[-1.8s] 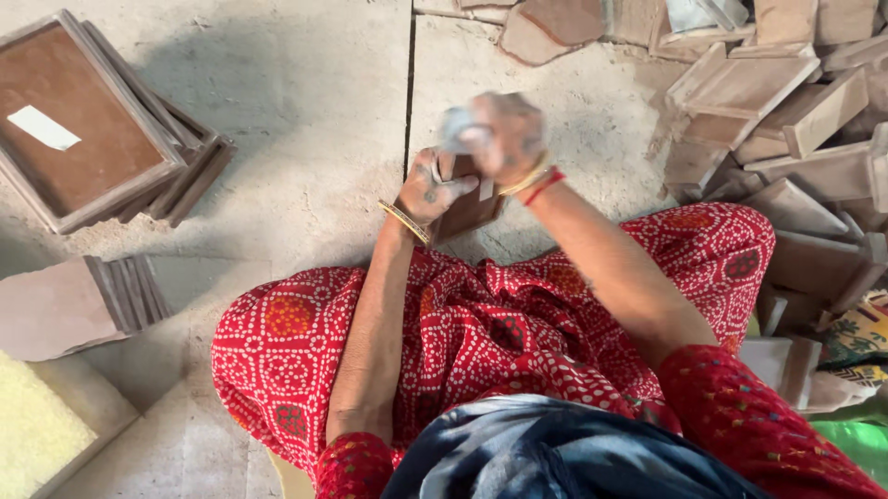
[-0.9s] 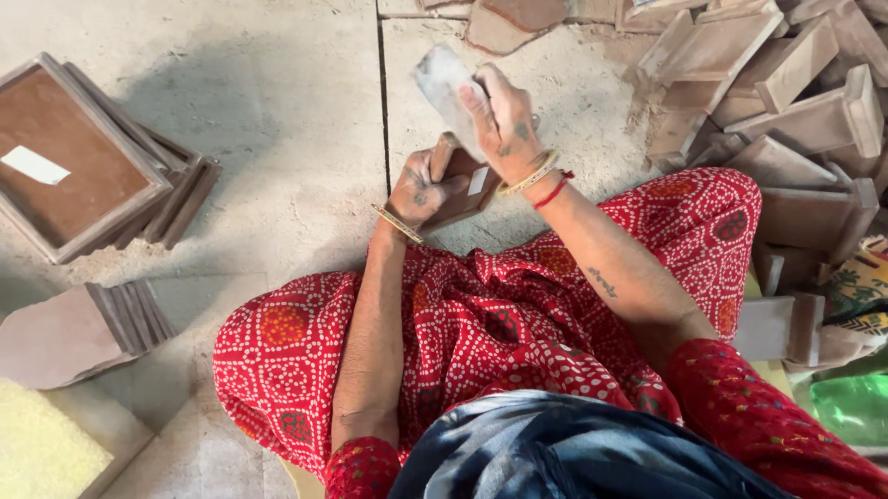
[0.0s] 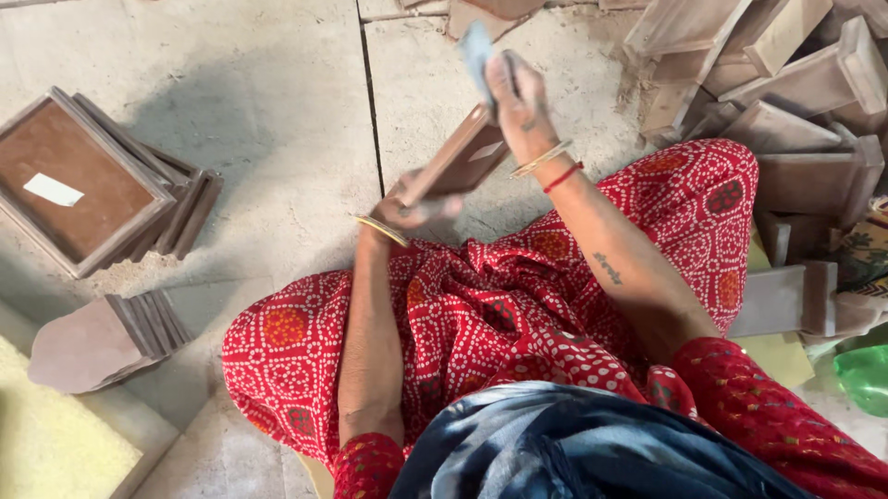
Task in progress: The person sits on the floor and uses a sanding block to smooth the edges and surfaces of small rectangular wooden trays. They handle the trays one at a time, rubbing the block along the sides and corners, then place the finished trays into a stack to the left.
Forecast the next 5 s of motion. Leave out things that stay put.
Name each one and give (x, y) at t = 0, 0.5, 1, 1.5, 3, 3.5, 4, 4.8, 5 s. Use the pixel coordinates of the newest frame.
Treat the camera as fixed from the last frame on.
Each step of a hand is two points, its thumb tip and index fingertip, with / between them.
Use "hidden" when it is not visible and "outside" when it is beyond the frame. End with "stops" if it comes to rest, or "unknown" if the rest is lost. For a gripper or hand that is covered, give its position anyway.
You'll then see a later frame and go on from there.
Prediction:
small wooden tray with white label: (459, 158) (465, 170) (491, 165) (435, 177) (443, 166) (468, 155) (439, 171) (486, 153) (448, 177)
gray-blue sanding block: (480, 61) (371, 166) (386, 164) (431, 132) (501, 177) (423, 124) (478, 131) (395, 167) (487, 135)
left hand: (455, 210)/(446, 178) (434, 190)/(424, 161) (441, 198)/(439, 179) (414, 188)/(407, 178) (423, 171)/(408, 151) (409, 187)/(411, 167) (425, 179)/(412, 159) (429, 204)/(435, 180) (436, 196)/(436, 180)
right hand: (500, 68)/(487, 89) (397, 154)/(410, 152) (416, 163)/(410, 150) (433, 139)/(424, 132) (492, 167)/(506, 161) (389, 160)/(378, 130) (471, 146)/(460, 104) (391, 188)/(382, 160) (484, 137)/(476, 120)

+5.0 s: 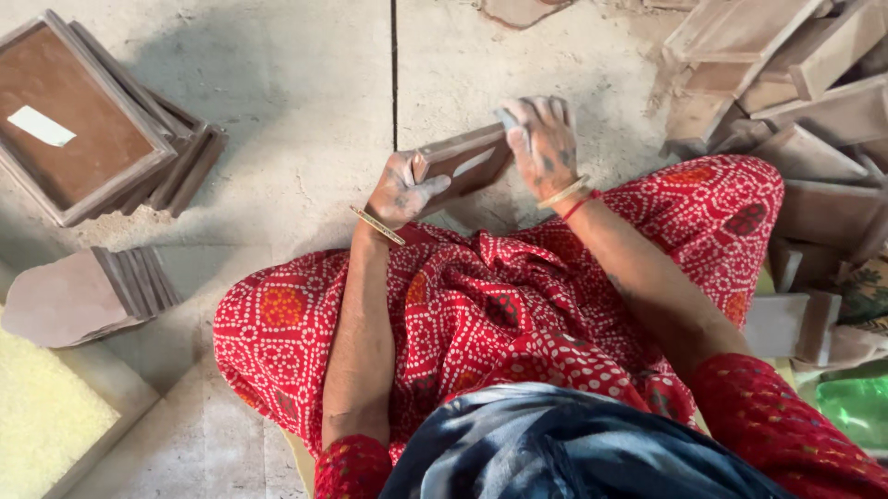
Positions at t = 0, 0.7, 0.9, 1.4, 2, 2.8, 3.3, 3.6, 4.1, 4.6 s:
small wooden tray with white label: (465, 164) (517, 152) (507, 156) (512, 164) (504, 160) (449, 152) (454, 166) (465, 143) (433, 141) (430, 153)
gray-blue sanding block: (511, 125) (413, 176) (395, 179) (395, 188) (458, 152) (518, 119) (469, 125) (509, 82) (529, 161) (505, 171)
left hand: (450, 182)/(451, 165) (435, 200)/(441, 177) (435, 203)/(435, 179) (442, 198)/(445, 195) (423, 196)/(430, 176) (428, 177)/(433, 152) (435, 189)/(459, 156) (456, 173)/(448, 161) (413, 123)/(394, 124) (430, 159)/(383, 114)
right hand: (509, 127)/(500, 108) (396, 199)/(404, 158) (386, 189)/(408, 165) (398, 186)/(401, 165) (407, 188)/(421, 169) (527, 105)/(508, 124) (482, 120)/(483, 109) (507, 83)/(504, 92) (518, 150)/(524, 145) (494, 168)/(520, 173)

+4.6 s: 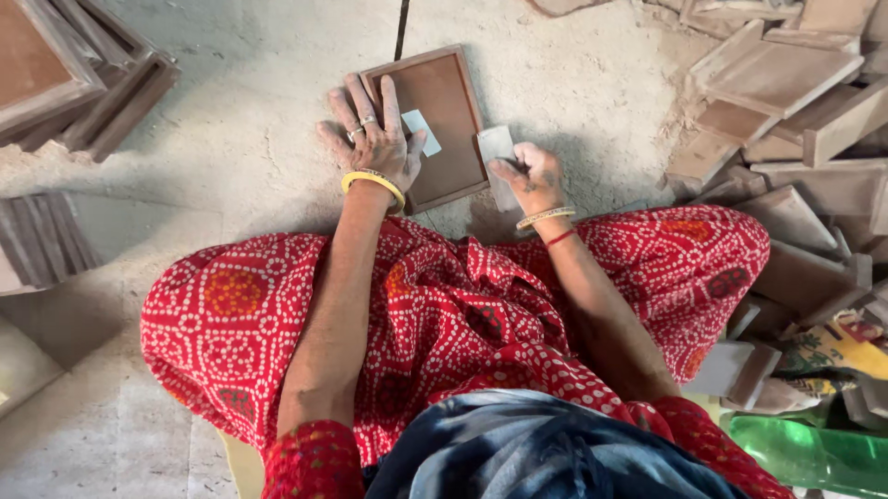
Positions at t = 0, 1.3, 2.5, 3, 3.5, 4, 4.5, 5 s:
small wooden tray with white label: (426, 130) (428, 121) (424, 131) (426, 132) (433, 119) (451, 139) stops
gray-blue sanding block: (499, 165) (521, 166) (494, 99) (489, 59) (510, 179) (523, 169) (500, 114) (501, 173)
left hand: (424, 137)/(382, 76) (385, 96)/(367, 48) (388, 123)/(341, 79) (388, 122)/(341, 75) (387, 84)/(362, 65) (415, 155)/(388, 147) (416, 138)/(407, 132) (416, 148)/(399, 139)
right hand: (490, 160)/(514, 170) (510, 165)/(538, 174) (481, 86)/(511, 100) (467, 47)/(502, 62) (491, 176)/(528, 184) (510, 161)/(536, 179) (485, 101)/(517, 122) (489, 161)/(510, 171)

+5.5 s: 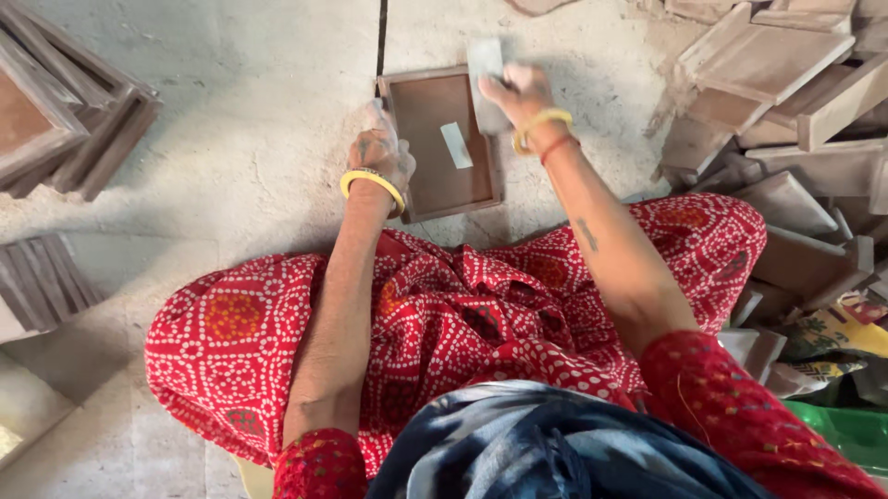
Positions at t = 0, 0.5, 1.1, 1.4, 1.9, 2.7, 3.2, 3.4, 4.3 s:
small wooden tray with white label: (441, 143) (441, 147) (430, 129) (405, 110) (437, 99) (442, 102) (442, 103) (444, 96) (430, 96)
gray-blue sanding block: (487, 85) (487, 92) (503, 192) (511, 160) (505, 128) (521, 93) (509, 81) (510, 98) (496, 118)
left hand: (406, 149)/(387, 131) (405, 148)/(392, 131) (396, 133)/(386, 126) (351, 106)/(353, 106) (383, 86)/(379, 81) (381, 81)/(369, 53) (393, 109)/(365, 50) (395, 104)/(372, 49) (378, 109)/(356, 71)
right hand: (468, 70)/(496, 89) (465, 72)/(501, 91) (486, 183)/(515, 188) (501, 161)/(518, 172) (493, 128)/(513, 127) (504, 92)/(525, 95) (496, 83)/(516, 91) (497, 96)/(518, 109) (480, 125)/(501, 135)

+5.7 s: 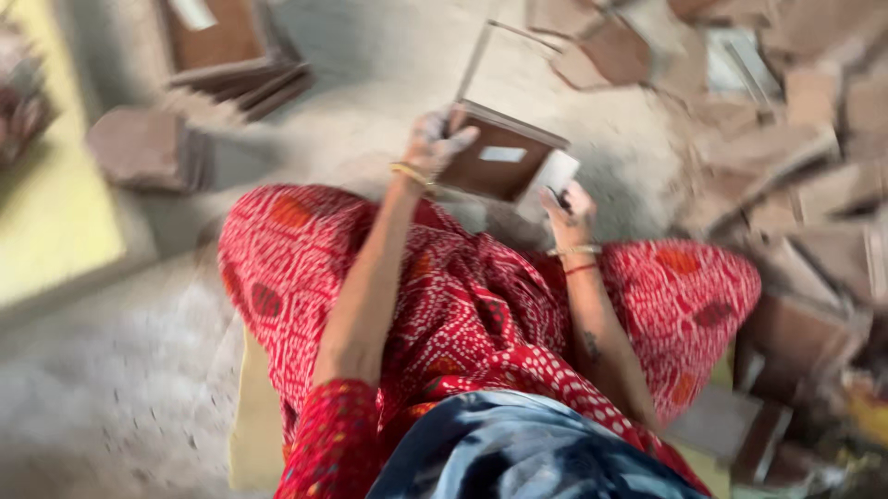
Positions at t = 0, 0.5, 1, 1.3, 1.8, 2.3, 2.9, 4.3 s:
small wooden tray with white label: (497, 155) (493, 175) (494, 187) (485, 186) (498, 181) (489, 182) (483, 202) (485, 202)
gray-blue sanding block: (549, 183) (532, 169) (497, 160) (495, 165) (540, 160) (558, 182) (471, 138) (511, 156)
left hand: (477, 130)/(461, 132) (478, 173)/(477, 162) (485, 190)/(484, 178) (474, 190)/(479, 178) (480, 187)/(470, 172) (478, 172)/(485, 144) (477, 183)/(492, 163) (482, 195)/(482, 176)
right hand: (540, 186)/(555, 198) (550, 180)/(547, 164) (507, 172)/(500, 154) (508, 170)/(496, 152) (558, 167)/(551, 156) (560, 180)/(575, 175) (481, 148)/(497, 142) (530, 157)/(533, 156)

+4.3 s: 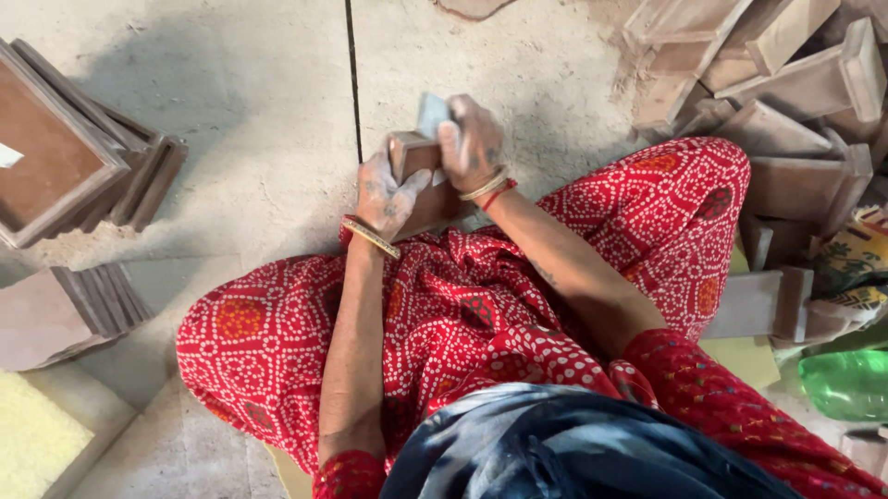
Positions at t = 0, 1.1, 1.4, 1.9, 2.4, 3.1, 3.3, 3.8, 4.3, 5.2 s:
small wooden tray with white label: (431, 180) (447, 159) (452, 184) (459, 182) (466, 146) (396, 160) (387, 161) (408, 164) (409, 162) (405, 153)
gray-blue sanding block: (436, 118) (466, 70) (389, 152) (424, 140) (504, 61) (499, 132) (484, 150) (459, 156) (464, 150) (462, 142)
left hand: (425, 176)/(415, 154) (443, 162)/(439, 143) (446, 178)/(443, 171) (454, 183)/(430, 175) (454, 176)/(440, 162) (365, 135)/(369, 133) (354, 128)/(327, 109) (393, 122)/(364, 97) (396, 125)/(365, 102) (405, 121)/(368, 101)
right hand: (456, 113)/(458, 106) (460, 69)/(474, 66) (414, 144)/(421, 128) (449, 130)/(464, 128) (523, 64)/(497, 78) (494, 118)/(510, 123) (478, 149)/(489, 133) (464, 162)/(470, 153) (450, 144)/(450, 133) (453, 133)/(459, 137)

